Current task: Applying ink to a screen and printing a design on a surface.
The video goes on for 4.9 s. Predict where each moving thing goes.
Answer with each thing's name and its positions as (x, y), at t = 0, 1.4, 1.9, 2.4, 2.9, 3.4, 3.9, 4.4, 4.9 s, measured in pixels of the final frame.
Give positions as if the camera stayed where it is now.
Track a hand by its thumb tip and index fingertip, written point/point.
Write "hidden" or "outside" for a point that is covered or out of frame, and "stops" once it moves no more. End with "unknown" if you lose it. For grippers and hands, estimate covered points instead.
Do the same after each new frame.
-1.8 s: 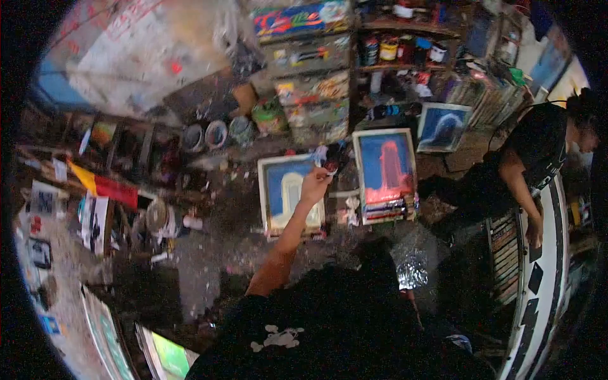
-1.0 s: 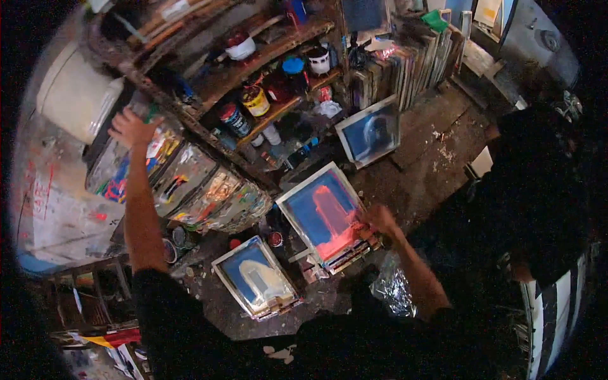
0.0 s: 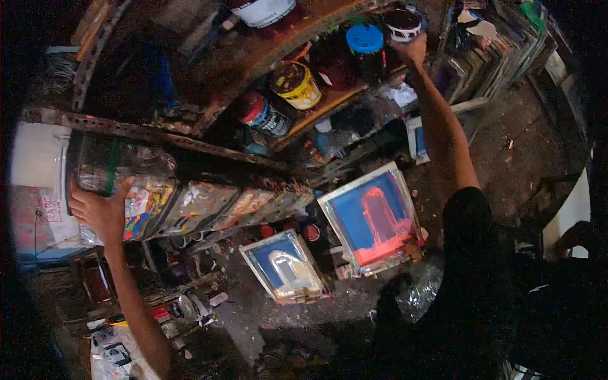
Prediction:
red ink can with white label: (404, 30) (450, 368) outside outside outside outside outside outside outside
round can lid, red top and white underside: (403, 18) outside hidden hidden hidden hidden hidden outside outside
left hand: (108, 199)/(58, 199) (110, 162)/(63, 167) (357, 346)/(359, 339) outside outside outside outside outside outside
right hand: (354, 49)/(373, 36) (456, 377)/(466, 340) outside outside outside outside outside outside outside

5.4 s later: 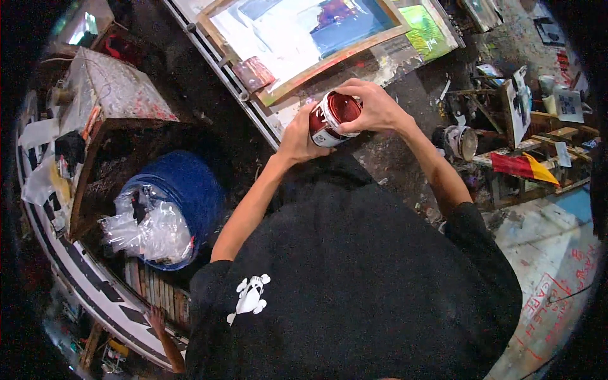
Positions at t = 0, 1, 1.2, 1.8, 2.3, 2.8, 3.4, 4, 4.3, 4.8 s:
red ink can with white label: (331, 123) (331, 108) (321, 112) (318, 97) stops
round can lid, red top and white underside: (345, 106) (378, 77) (372, 81) (368, 73) stops
left hand: (330, 148)/(317, 103) (339, 122)/(307, 105) (333, 125)/(295, 110) (311, 164)/(305, 165) (292, 216)/(295, 223) (299, 226)/(299, 229) (307, 238)/(310, 241) (298, 252)/(303, 244) (326, 239)/(324, 239) (295, 259)/(296, 253)
right hand: (344, 126)/(340, 90) (392, 79)/(378, 66) (375, 88)/(376, 69) (378, 92)/(395, 74) (381, 145)/(383, 138) (367, 135)/(367, 131) (354, 147)/(353, 144) (256, 196)/(263, 192) (240, 226)/(240, 227) (211, 141)/(214, 140)

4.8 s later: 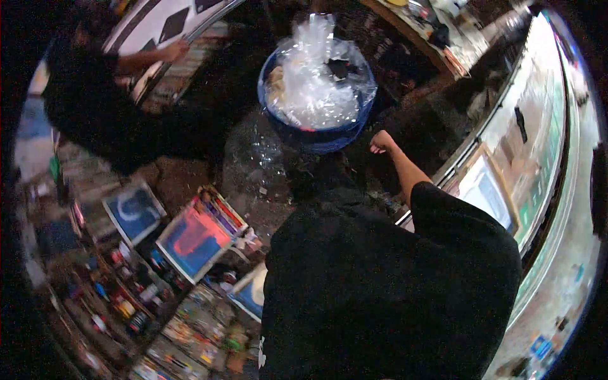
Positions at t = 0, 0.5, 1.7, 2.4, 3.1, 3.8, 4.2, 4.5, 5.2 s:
small white scraper card: hidden hidden hidden (386, 167) (421, 208) (431, 231) (449, 203) (457, 196) (463, 210)
long pale card strip: hidden hidden hidden hidden (444, 177) (537, 130) (501, 126) stops
left hand: (277, 246)/(283, 246) (249, 225)/(250, 228) (284, 220)/(283, 225) (372, 178)/(369, 172) (411, 205)/(415, 204) (534, 127)/(535, 125) (482, 134)/(487, 128) (481, 159)/(480, 156) (464, 207)/(466, 212)
right hand: (368, 144)/(369, 148) (368, 105)/(368, 105) (370, 106)/(372, 106) (401, 165)/(398, 163) (420, 211)/(418, 209) (430, 230)/(438, 225) (448, 205)/(454, 216) (455, 191)/(460, 202) (463, 205)/(464, 213)

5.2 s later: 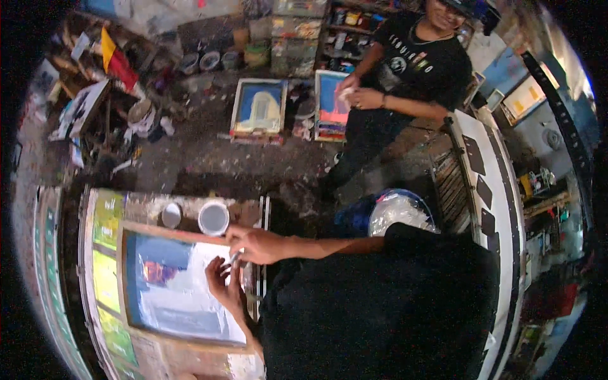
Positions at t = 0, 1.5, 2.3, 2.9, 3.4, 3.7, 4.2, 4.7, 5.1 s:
small wooden squeegee: (244, 272) (244, 272) (244, 272) (244, 272) (244, 272) (244, 272) (244, 264) (221, 268) (201, 260)
small white scraper card: (234, 258) (217, 254) (220, 266) (230, 300) (208, 278) (217, 244) (253, 221) (255, 230) (242, 220)
left hand: (234, 263)/(225, 262) (217, 256)/(221, 260) (206, 270)/(210, 269) (225, 301)/(228, 303) (195, 343)/(195, 342) (192, 332)/(186, 333) (246, 255)/(239, 252) (223, 276)/(214, 278) (200, 267)/(195, 269)
right hand: (241, 261)/(233, 256) (227, 263)/(222, 252) (227, 271)/(224, 264) (230, 296)/(228, 294) (207, 277)/(204, 275) (212, 244)/(211, 241) (250, 220)/(249, 217) (256, 225)/(254, 221) (239, 218)/(236, 214)

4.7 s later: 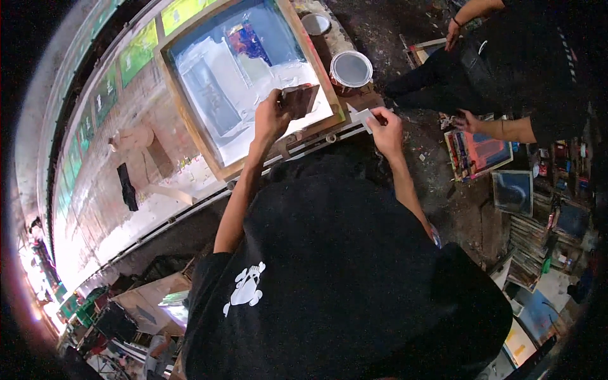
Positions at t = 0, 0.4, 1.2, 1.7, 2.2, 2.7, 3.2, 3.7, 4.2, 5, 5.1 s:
small wooden squeegee: (298, 101) (298, 76) (327, 59) (324, 60) (326, 58) (326, 59) (329, 60) (329, 62) (329, 62) stops
small white scraper card: (362, 119) (367, 100) (353, 43) (347, 42) (353, 59) (369, 78) (379, 61) (358, 42) (356, 56) (367, 46) (363, 45)
left hand: (292, 108)/(283, 99) (290, 79)/(283, 75) (320, 59)/(315, 50) (319, 60)/(314, 52) (318, 59)/(313, 52) (318, 59)/(313, 51) (320, 63)/(315, 55) (316, 69)/(313, 59) (314, 72)/(312, 61) stops
right hand: (369, 118)/(371, 114) (368, 97)/(370, 92) (363, 50)/(359, 42) (360, 55)/(351, 43) (359, 74)/(353, 67) (378, 86)/(373, 80) (386, 60)/(382, 54) (366, 34)/(365, 30) (362, 50)/(361, 47) (372, 40)/(370, 37) (368, 38)/(366, 35)

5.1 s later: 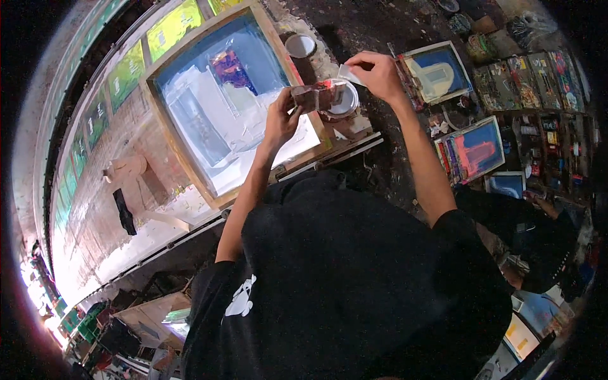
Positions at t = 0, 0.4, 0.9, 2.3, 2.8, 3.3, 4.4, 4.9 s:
small wooden squeegee: (313, 96) (314, 96) (314, 95) (311, 91) (295, 95) (304, 86) (327, 63) (333, 60)
small white scraper card: (348, 73) (347, 82) (347, 96) (356, 125) (358, 114) (368, 138) (386, 142) (395, 129)
left hand: (302, 105)/(300, 91) (304, 105)/(302, 92) (299, 104)/(297, 92) (299, 98)/(294, 89) (288, 98)/(285, 93) (287, 92)/(299, 91) (308, 67)/(301, 70) (260, 64)/(255, 71)
right hand: (353, 65)/(350, 62) (348, 73)/(345, 70) (345, 89)/(341, 85) (360, 126)/(360, 123) (366, 119)/(362, 114) (374, 140)/(375, 137) (391, 144)/(392, 141) (400, 127)/(400, 123)

